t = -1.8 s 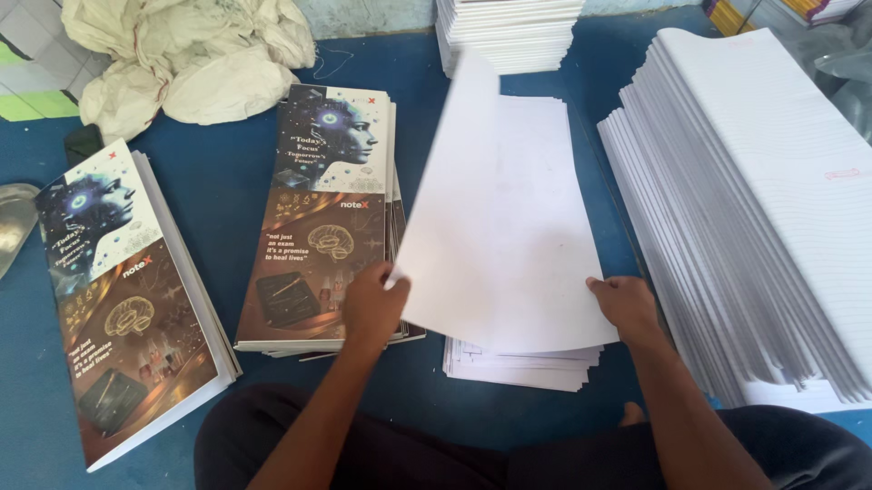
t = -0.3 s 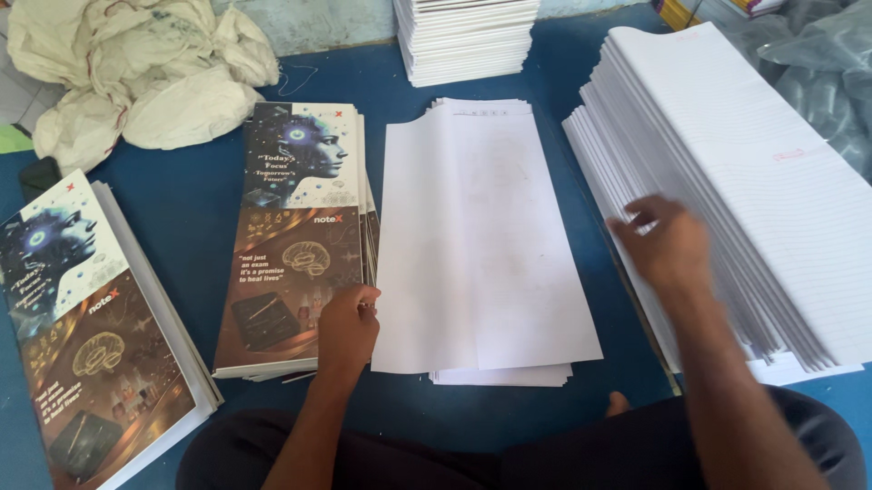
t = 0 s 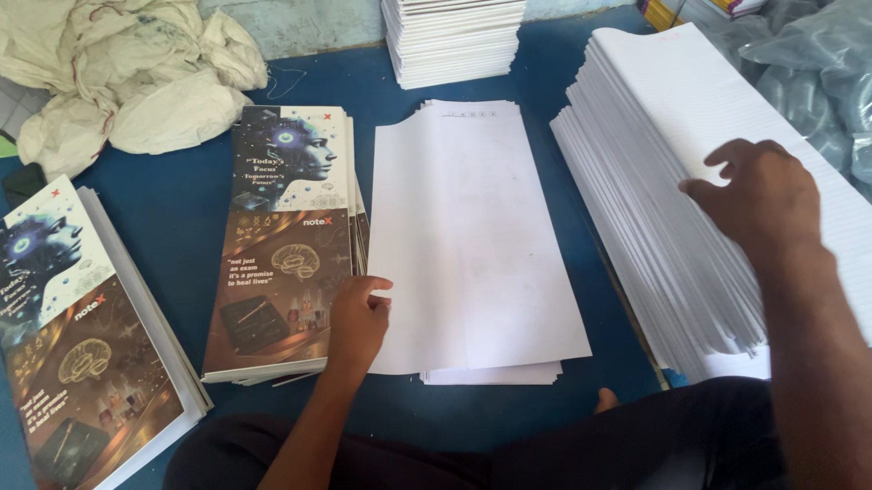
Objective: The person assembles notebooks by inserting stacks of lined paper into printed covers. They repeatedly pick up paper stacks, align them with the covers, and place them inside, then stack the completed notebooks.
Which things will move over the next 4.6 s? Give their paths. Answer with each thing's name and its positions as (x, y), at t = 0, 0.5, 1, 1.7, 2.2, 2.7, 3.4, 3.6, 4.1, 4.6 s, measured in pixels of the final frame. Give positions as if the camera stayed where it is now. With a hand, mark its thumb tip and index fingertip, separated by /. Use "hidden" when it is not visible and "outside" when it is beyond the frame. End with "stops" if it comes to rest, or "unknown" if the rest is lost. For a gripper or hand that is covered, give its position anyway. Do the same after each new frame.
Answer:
white folded index sheet: (473, 242) (473, 242) (473, 242) (473, 242) (473, 242) (473, 242) (473, 242) (473, 242) (429, 241) (416, 235)
folded bundle of lined paper: (736, 163) (733, 166) (725, 168) (698, 189) (685, 193) (677, 194) (613, 181) (573, 188) (523, 216) (512, 215)
left hand: (380, 305)/(387, 287) (515, 288)/(517, 277) (680, 268)/(649, 257) (691, 274)/(672, 246) (626, 266)/(618, 240) (601, 267)/(597, 240) (435, 291)/(419, 276) (388, 310)/(371, 300) (362, 322)/(350, 297) (369, 302)/(376, 291)
right hand: (689, 191)/(717, 164) (710, 206)/(727, 185) (694, 189)/(711, 177) (625, 182)/(662, 183) (717, 198)/(770, 222) (730, 205)/(749, 219) (651, 205)/(655, 178) (609, 213)/(616, 182) (554, 237)/(556, 213) (543, 237)/(546, 215)

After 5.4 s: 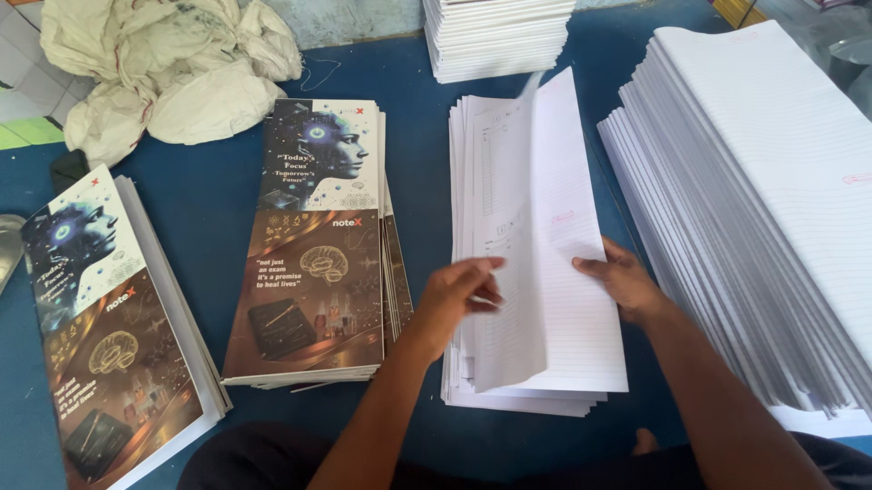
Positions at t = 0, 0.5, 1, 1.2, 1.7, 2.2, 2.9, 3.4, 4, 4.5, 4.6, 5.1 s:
white folded index sheet: (515, 242) (532, 234) (522, 226) (523, 227) (517, 227) (516, 227) (516, 226) (507, 232) (496, 222) (547, 238) (547, 241) (525, 252)
left hand: (487, 273)/(498, 270) (454, 234)/(461, 237) (449, 229)/(463, 229) (450, 231)/(467, 230) (441, 219)/(456, 219) (438, 217)/(457, 218) (441, 215)/(457, 220) (458, 225)/(462, 227) (452, 204)/(460, 202) (497, 216)/(505, 210) (497, 218)/(505, 213) (482, 234)/(488, 228)
right hand: (577, 263)/(579, 238) (577, 255)/(570, 239) (565, 256)/(557, 237) (568, 251)/(561, 227) (563, 256)/(554, 235) (561, 260)/(551, 240) (562, 261)/(556, 240) (555, 266)/(543, 255) (545, 249)/(534, 255) (640, 223)/(577, 214) (663, 222)/(582, 228) (557, 248)/(561, 235)

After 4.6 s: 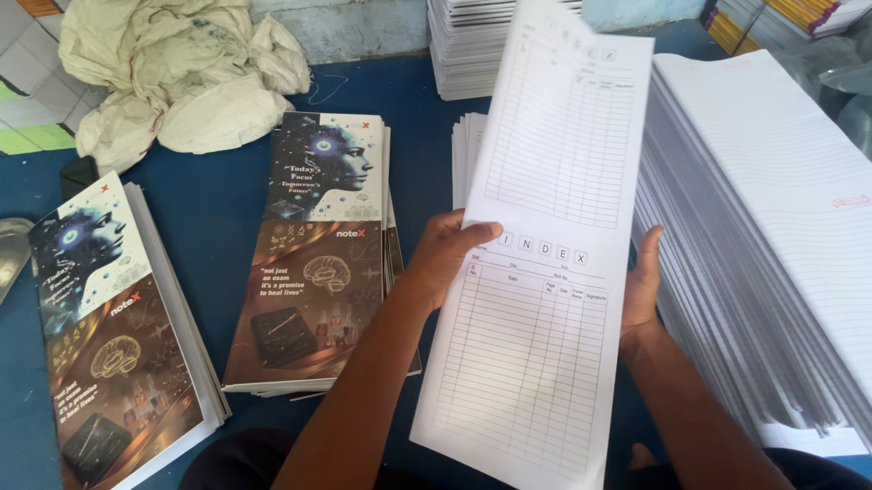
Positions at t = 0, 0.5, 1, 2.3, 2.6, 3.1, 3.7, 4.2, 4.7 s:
white folded index sheet: (545, 255) (523, 265) (523, 279) (533, 257) (536, 252) (535, 257) (533, 260) (531, 260) (517, 239)
left hand: (496, 231)/(504, 226) (482, 246)/(487, 240) (475, 273)/(479, 278) (387, 360)/(370, 300) (369, 394)/(357, 316) (391, 363)/(383, 343) (381, 316)/(362, 339) (367, 312)/(361, 336) (339, 290)/(341, 319)
right hand: (658, 239)/(580, 243) (555, 262)/(559, 249) (550, 274)/(557, 269) (567, 270)/(568, 249) (571, 267)/(571, 249) (570, 271)/(572, 253) (569, 274)/(568, 255) (567, 272)/(567, 254) (550, 252)/(556, 230)

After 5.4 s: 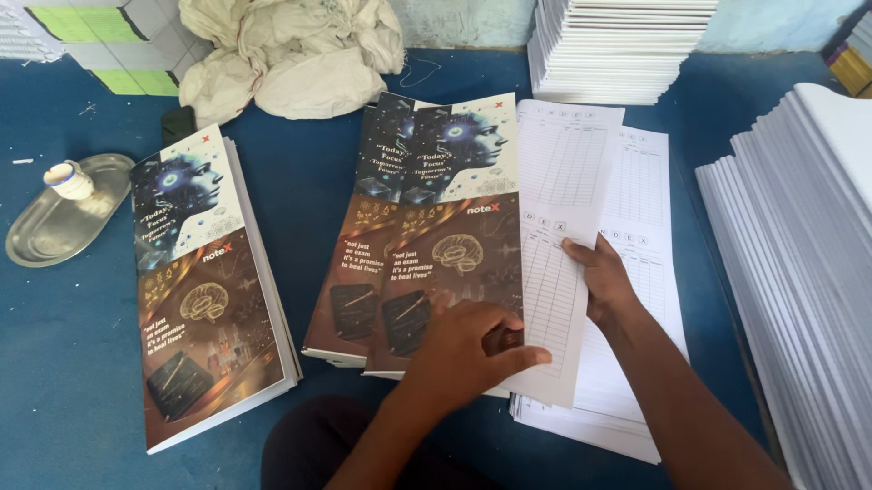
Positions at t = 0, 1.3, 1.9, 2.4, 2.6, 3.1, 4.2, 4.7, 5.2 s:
white folded index sheet: (556, 242) (577, 201) hidden hidden hidden hidden hidden hidden hidden
printed noteX notebook cover: (454, 222) (482, 208) (514, 225) (520, 228) (522, 230) (522, 230) (537, 237) (543, 232) (599, 252)
left hand: (537, 355)/(513, 335) (410, 234)/(416, 221) (433, 239)/(445, 227) (439, 236)/(458, 230) (440, 235)/(461, 230) (439, 235)/(462, 234) (461, 233)/(470, 222) (481, 243)/(478, 227) (527, 252)/(505, 232)
right hand: (566, 242)/(564, 229) (566, 222)/(563, 200) (567, 244)/(568, 211) (571, 250)/(564, 237) (573, 254)/(565, 240) (575, 263)/(567, 244) (584, 264)/(577, 249) (597, 249)/(588, 232) (653, 248)/(638, 243)

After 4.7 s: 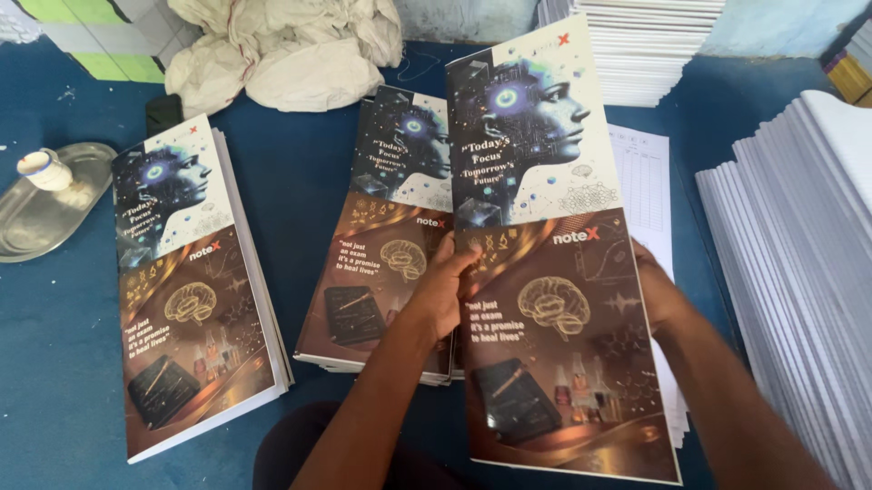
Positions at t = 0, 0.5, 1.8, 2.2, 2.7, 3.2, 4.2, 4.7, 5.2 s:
printed noteX notebook cover: (544, 237) (597, 259) (597, 277) (588, 272) (580, 272) (575, 280) (555, 257) (455, 191) (232, 131)
left hand: (481, 246)/(477, 229) (527, 257)/(505, 235) (533, 226)/(538, 224) (529, 230)/(529, 224) (520, 233)/(522, 223) (525, 232)/(527, 228) (506, 295)/(489, 252) (389, 232)/(371, 180) (152, 182)/(124, 131)
right hand: (598, 255)/(589, 237) (654, 256)/(639, 250) (644, 290)/(641, 276) (636, 290)/(645, 261) (666, 231)/(636, 247) (630, 291)/(633, 268) (620, 266)/(618, 240) (554, 214)/(523, 214) (418, 221)/(403, 213)

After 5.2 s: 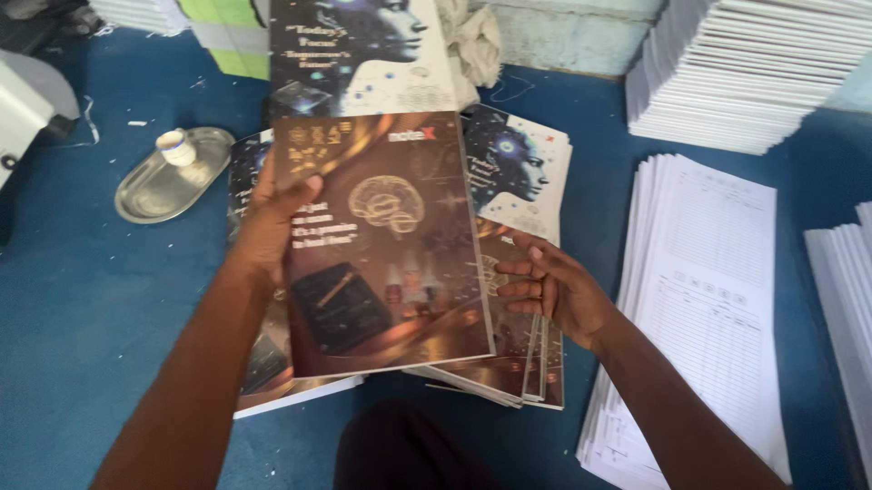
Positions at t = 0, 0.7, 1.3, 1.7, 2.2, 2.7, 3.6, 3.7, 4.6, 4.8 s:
printed noteX notebook cover: (371, 143) (275, 228) (282, 253) (288, 253) stops
left hand: (317, 184)/(295, 137) (231, 254)/(224, 226) (242, 274)/(236, 259) (249, 272)/(239, 262) (245, 279)/(230, 272) (320, 248)/(304, 229) (584, 394)/(588, 362) (588, 405)/(600, 378) (580, 416)/(589, 387) (614, 420)/(624, 390)
right hand: (537, 248)/(513, 236) (480, 288)/(479, 270) (480, 297)/(479, 276) (483, 297)/(480, 277) (485, 301)/(481, 280) (524, 295)/(517, 276) (661, 414)/(669, 384) (660, 422)/(665, 391) (669, 424)/(683, 393) (712, 429)/(760, 416)

